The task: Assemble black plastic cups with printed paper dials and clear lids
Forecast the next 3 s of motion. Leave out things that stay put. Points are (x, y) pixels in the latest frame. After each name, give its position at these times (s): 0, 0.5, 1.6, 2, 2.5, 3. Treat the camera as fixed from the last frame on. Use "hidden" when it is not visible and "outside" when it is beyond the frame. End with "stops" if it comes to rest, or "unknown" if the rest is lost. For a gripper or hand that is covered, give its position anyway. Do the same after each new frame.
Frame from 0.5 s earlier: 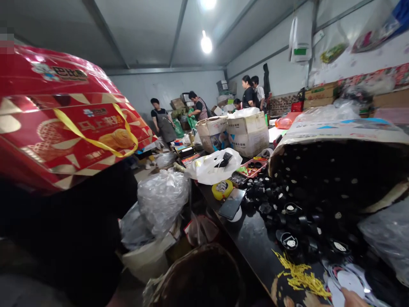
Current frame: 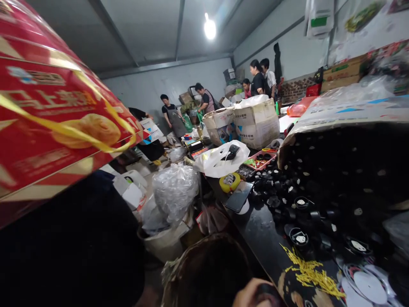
black plastic cup with white mark: hidden hidden (337, 292) (327, 300) (328, 299) (328, 284)
printed paper dial: outside outside outside outside outside (370, 304)

